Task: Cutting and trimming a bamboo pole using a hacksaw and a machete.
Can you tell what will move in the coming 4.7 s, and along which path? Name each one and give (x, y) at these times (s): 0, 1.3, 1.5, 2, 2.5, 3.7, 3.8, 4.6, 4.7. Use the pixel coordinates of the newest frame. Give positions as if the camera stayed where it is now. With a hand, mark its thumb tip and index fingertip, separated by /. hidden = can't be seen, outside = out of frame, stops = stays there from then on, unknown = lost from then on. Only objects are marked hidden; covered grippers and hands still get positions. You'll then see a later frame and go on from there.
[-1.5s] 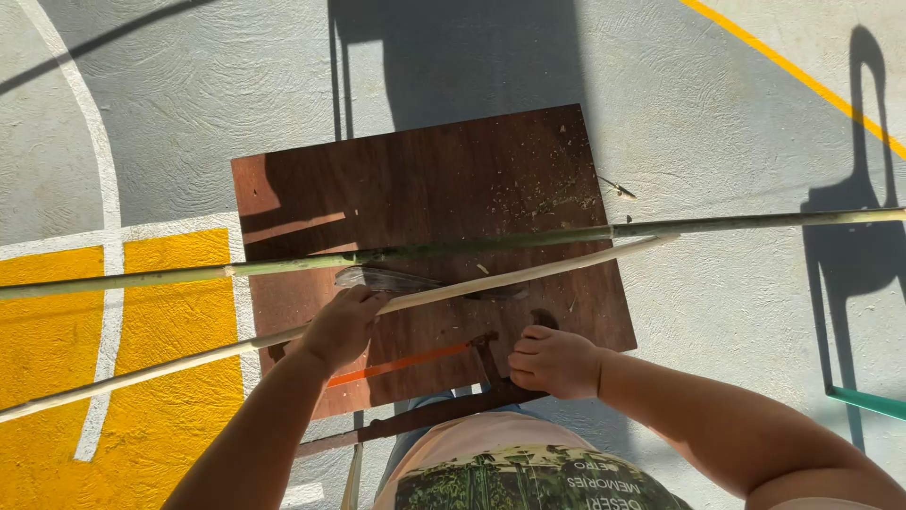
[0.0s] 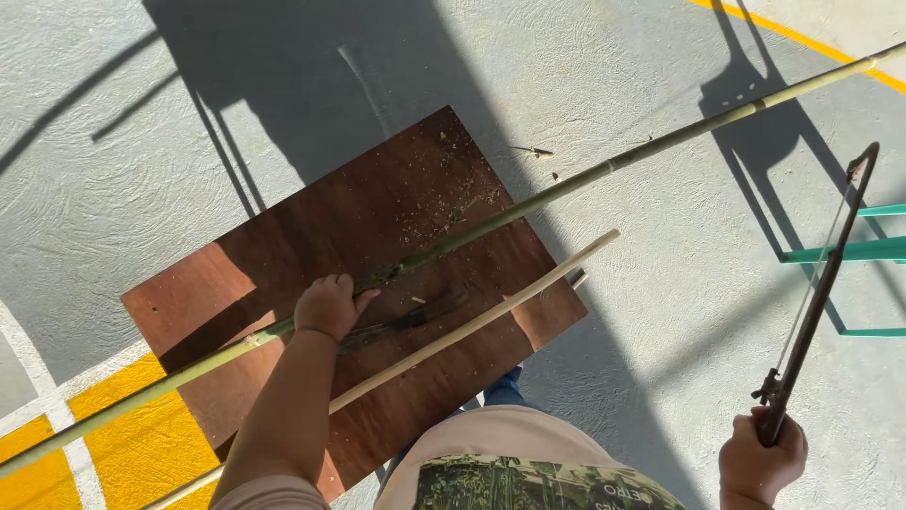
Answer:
hacksaw: (824, 283) (514, 205) (507, 209) (501, 219) (509, 227) (509, 221) (512, 221) (513, 228) (515, 228)
long green bamboo pole: (432, 255) (479, 171) stops
left hand: (373, 292)/(342, 295) (454, 195)/(446, 173) (463, 193)/(444, 187) (463, 198)/(444, 194) (464, 193)/(446, 188) stops
right hand: (743, 422)/(750, 420) (553, 316)/(560, 313) (550, 320)/(555, 316) (550, 330)/(553, 324) (554, 336)/(558, 331) (562, 330)/(565, 326) (564, 332)/(566, 325) (567, 339)/(568, 334) (567, 340)/(570, 335)

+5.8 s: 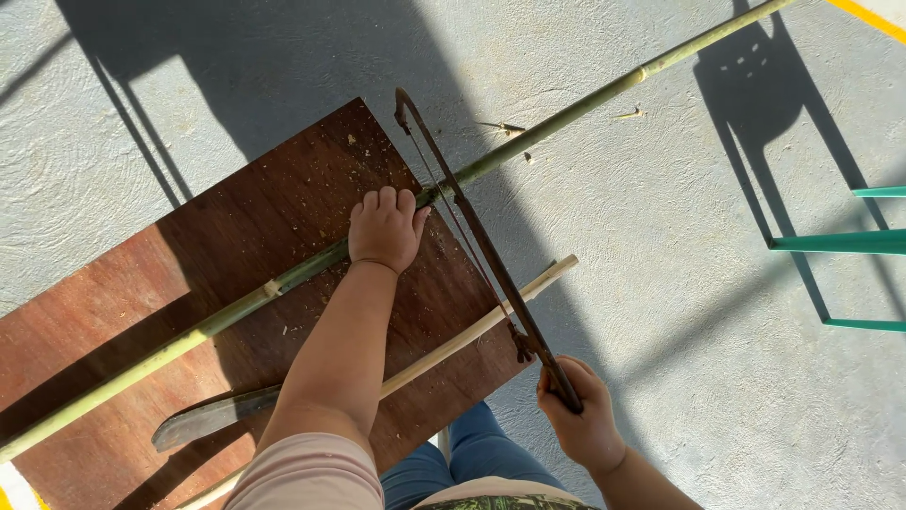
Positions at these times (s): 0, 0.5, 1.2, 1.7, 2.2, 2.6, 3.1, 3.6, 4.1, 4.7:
hacksaw: (481, 248) (495, 276) (480, 253) (478, 252) (465, 233) (488, 261) (493, 276) (470, 239) (450, 209) (449, 197)
right hand: (540, 395)/(545, 393) (553, 423)/(557, 420) (545, 398)/(547, 395) (547, 391)/(548, 389) (530, 366)/(531, 361) (553, 399)/(554, 394) (552, 409)/(553, 402) (528, 378)/(529, 372) (506, 346)/(504, 340) (509, 331)/(508, 324)

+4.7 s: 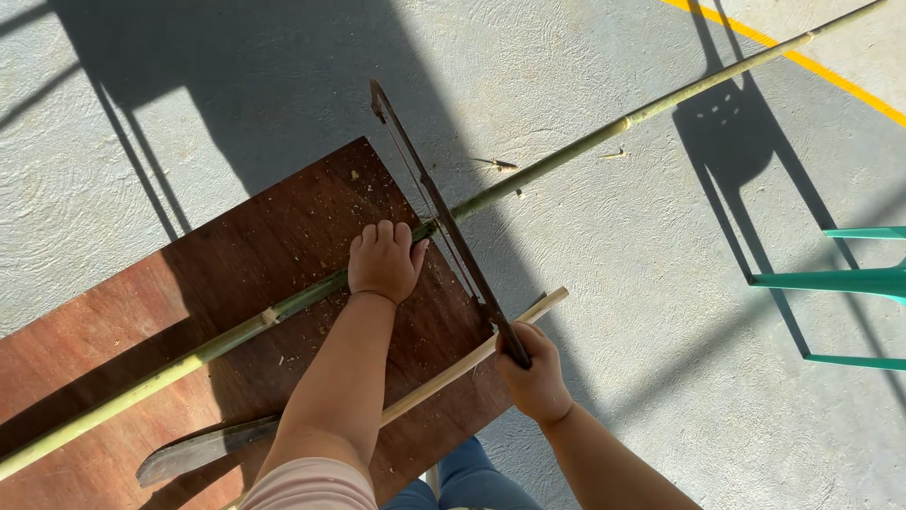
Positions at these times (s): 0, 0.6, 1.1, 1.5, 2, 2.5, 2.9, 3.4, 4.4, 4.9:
hacksaw: (446, 227) (443, 219) (470, 273) (497, 310) (465, 253) (450, 237) (488, 305) (488, 306) (500, 314) (511, 334)
long green bamboo pole: (423, 231) (420, 227) (419, 228) (419, 227) (418, 232) (418, 229) (418, 233) (425, 233) (424, 230) (437, 253)
left hand: (420, 239)/(397, 237) (420, 238)/(396, 236) (418, 239)/(394, 232) (420, 239)/(394, 232) (420, 238)/(394, 236) (419, 243)/(395, 240) (419, 241)/(394, 237) (424, 241)/(399, 236) (422, 241)/(399, 242) (437, 265)/(414, 261)
right hand: (504, 356)/(503, 350) (501, 351)/(501, 347) (531, 404)/(531, 400) (562, 454)/(565, 448) (522, 390)/(523, 379) (515, 366)/(516, 366) (554, 443)/(556, 440) (538, 448)/(542, 445) (564, 455)/(562, 444) (568, 466)/(569, 463)

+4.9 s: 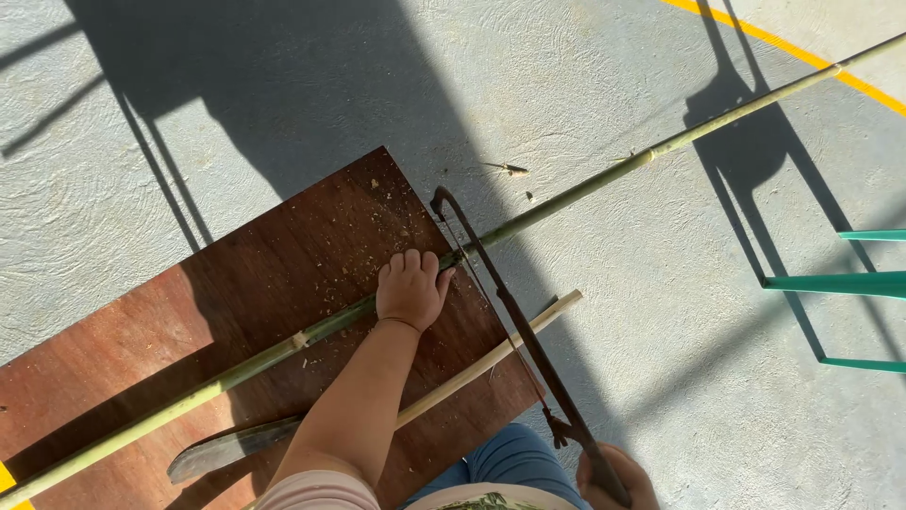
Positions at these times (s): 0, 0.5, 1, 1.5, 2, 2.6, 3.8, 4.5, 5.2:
hacksaw: (524, 340) (485, 279) (496, 338) (517, 335) (495, 334) (516, 328) (496, 294) (505, 324) (523, 351)
right hand: (586, 472)/(587, 469) (549, 411)/(550, 406) (560, 469)/(559, 462) (588, 471)/(584, 459) (560, 470)/(560, 465) (582, 463)/(583, 458) (560, 434)/(562, 432) (567, 457)/(568, 450) (587, 486)/(591, 484)

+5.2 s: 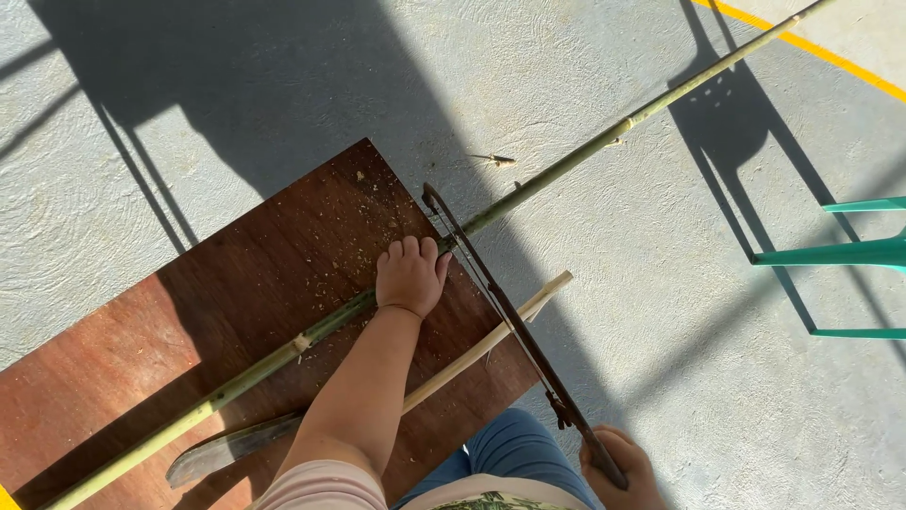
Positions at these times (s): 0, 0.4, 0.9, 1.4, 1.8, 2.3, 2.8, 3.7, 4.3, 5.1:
hacksaw: (518, 333) (469, 265) (475, 266) (499, 314) (507, 328) (493, 304) (488, 323) (481, 329) (481, 326) (490, 323)
left hand: (444, 253)/(423, 247) (443, 253)/(421, 250) (443, 254)/(421, 246) (440, 249)/(417, 245) (439, 248)/(417, 248) (437, 248)/(416, 245) (426, 215)/(413, 197) (389, 226)/(388, 226) (471, 254)/(466, 228) (500, 274)/(467, 237)
right hand: (584, 462)/(588, 460) (530, 395)/(533, 388) (530, 401)/(532, 395) (570, 440)/(567, 434) (575, 454)/(574, 449) (560, 432)/(559, 426) (549, 445)/(550, 442) (543, 442)/(544, 442) (549, 449)/(544, 446) (556, 440)/(554, 439)

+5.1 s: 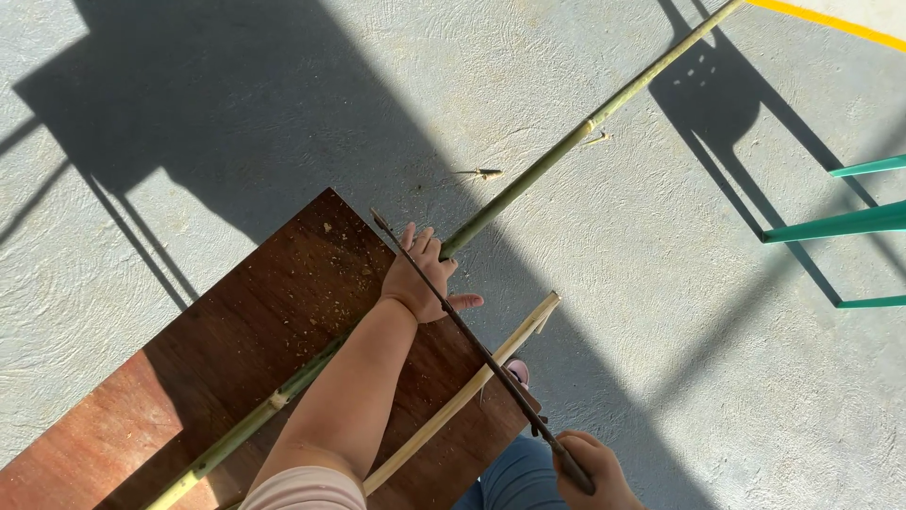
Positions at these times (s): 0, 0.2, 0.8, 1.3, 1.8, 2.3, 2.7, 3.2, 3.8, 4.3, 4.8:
hacksaw: (481, 350) (483, 352) (503, 370) (499, 369) (472, 336) (457, 338) (480, 361) (468, 333) (493, 375) (473, 349) (476, 351)
left hand: (480, 303)/(447, 267) (480, 298)/(447, 267) (480, 300)/(446, 266) (478, 307)/(440, 264) (472, 299)/(436, 264) (474, 295)/(441, 261) (476, 297)/(438, 264) (476, 296)/(443, 267) (476, 292)/(448, 264) (475, 288)/(445, 264) (472, 280)/(443, 260)
right hand: (560, 466)/(558, 465) (560, 477)/(560, 477) (581, 486)/(582, 490) (569, 485)/(576, 502) (547, 468)/(547, 462) (539, 469)/(535, 459) (554, 474)/(553, 475) (544, 461)/(540, 456) (572, 482)/(570, 481) (547, 472)/(548, 472) (560, 480)/(557, 473)

